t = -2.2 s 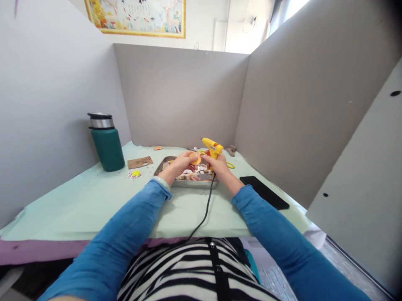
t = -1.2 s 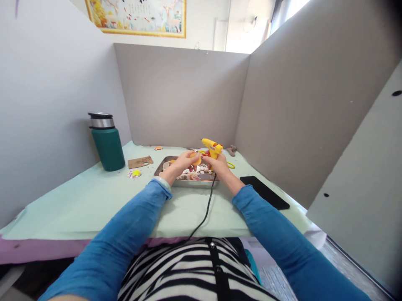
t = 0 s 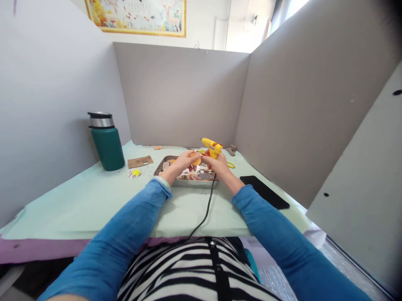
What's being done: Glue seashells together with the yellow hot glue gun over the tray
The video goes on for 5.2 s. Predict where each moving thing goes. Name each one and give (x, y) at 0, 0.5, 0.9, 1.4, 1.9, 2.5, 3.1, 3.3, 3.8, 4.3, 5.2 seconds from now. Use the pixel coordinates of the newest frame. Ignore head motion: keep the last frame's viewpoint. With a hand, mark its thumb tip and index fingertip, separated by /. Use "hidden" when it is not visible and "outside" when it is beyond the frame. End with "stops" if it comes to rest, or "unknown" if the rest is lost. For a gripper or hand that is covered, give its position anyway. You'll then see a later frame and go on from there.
yellow hot glue gun: (213, 148) (212, 148) (213, 149) (208, 150) (205, 152) (206, 151) (206, 151) (205, 152) (212, 147) stops
orange scallop shell: (196, 160) (196, 160) (195, 159) (189, 154) (188, 153) (189, 154) (188, 153) (189, 155) (192, 156) (197, 159) (197, 160)
left hand: (204, 154)/(200, 158) (204, 154)/(200, 158) (201, 152)/(198, 157) (194, 149)/(191, 149) (191, 148)/(190, 149) (191, 148)/(192, 150) (189, 150)/(189, 148) (192, 152)/(192, 151) (197, 149)/(196, 152) (203, 155)/(201, 158) (204, 156)/(200, 158)
right hand: (202, 156)/(204, 154) (201, 157)/(204, 155) (202, 156)/(204, 156) (200, 159)/(202, 160) (200, 162)/(200, 160) (201, 162)/(200, 160) (201, 163)/(200, 160) (201, 163)/(199, 161) (202, 156)/(204, 155) stops

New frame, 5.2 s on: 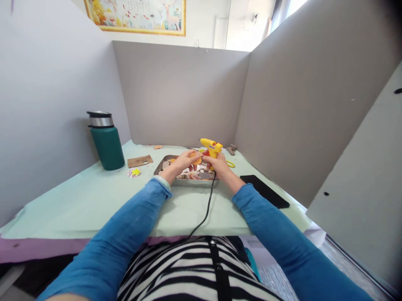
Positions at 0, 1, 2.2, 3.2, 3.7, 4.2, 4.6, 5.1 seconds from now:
left hand: (204, 155)/(200, 158) (203, 155)/(198, 157) (205, 154)/(201, 157) (201, 151)/(199, 155) (199, 149)/(197, 154) (206, 155)/(203, 158) stops

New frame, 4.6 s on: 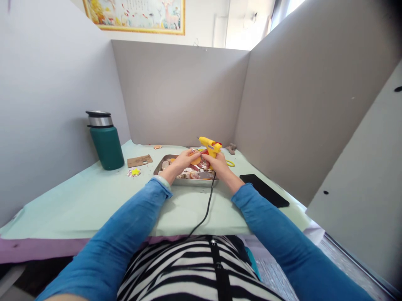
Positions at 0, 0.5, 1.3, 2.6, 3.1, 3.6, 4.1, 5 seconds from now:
orange scallop shell: (196, 159) (198, 161) (197, 163) (196, 162) (198, 160) (198, 159) (200, 149) (201, 148)

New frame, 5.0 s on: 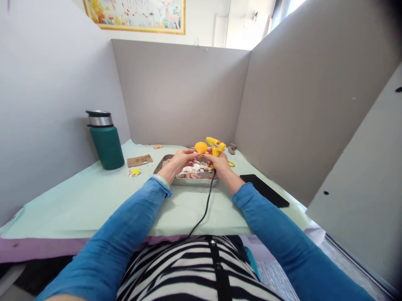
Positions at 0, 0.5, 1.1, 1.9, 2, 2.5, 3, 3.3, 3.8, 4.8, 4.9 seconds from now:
orange scallop shell: (201, 148) (201, 150) (201, 164) (202, 164) (202, 162) (200, 161) (200, 162) (199, 163) (199, 162) (173, 148) (155, 149)
left hand: (201, 155)/(199, 154) (198, 152)/(195, 153) (203, 157)/(198, 155) (202, 155)/(199, 152) (202, 154)/(200, 155) (200, 157)/(199, 158) (201, 157)/(199, 159) (202, 157)/(199, 160) (199, 156)/(197, 158) (171, 144)/(169, 142) (155, 145)/(153, 143)

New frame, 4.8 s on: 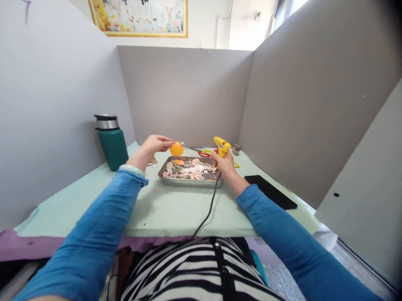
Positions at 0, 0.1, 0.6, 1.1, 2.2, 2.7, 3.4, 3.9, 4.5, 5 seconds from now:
yellow hot glue gun: (222, 146) (221, 147) (222, 147) (220, 147) (219, 148) (213, 149) (214, 149) (213, 148) (213, 148) (216, 147)
orange scallop shell: (177, 150) (159, 150) (139, 175) (141, 175) (148, 165) (193, 163) (202, 160) stops
left hand: (175, 145)/(173, 143) (159, 147)/(157, 144) (142, 170)/(137, 167) (145, 168)/(140, 166) (148, 158)/(145, 158) (192, 157)/(189, 157) (209, 167)/(205, 157) (208, 169)/(211, 157) (202, 169)/(207, 156) (200, 158)/(200, 157)
right hand: (212, 154)/(214, 151) (212, 154)/(215, 151) (211, 155)/(214, 152) (211, 155)/(213, 153) (209, 156)/(212, 155) (204, 158)/(207, 158) (203, 159)/(206, 157) (203, 154)/(204, 156) (202, 155)/(205, 156) (204, 156)/(208, 154)

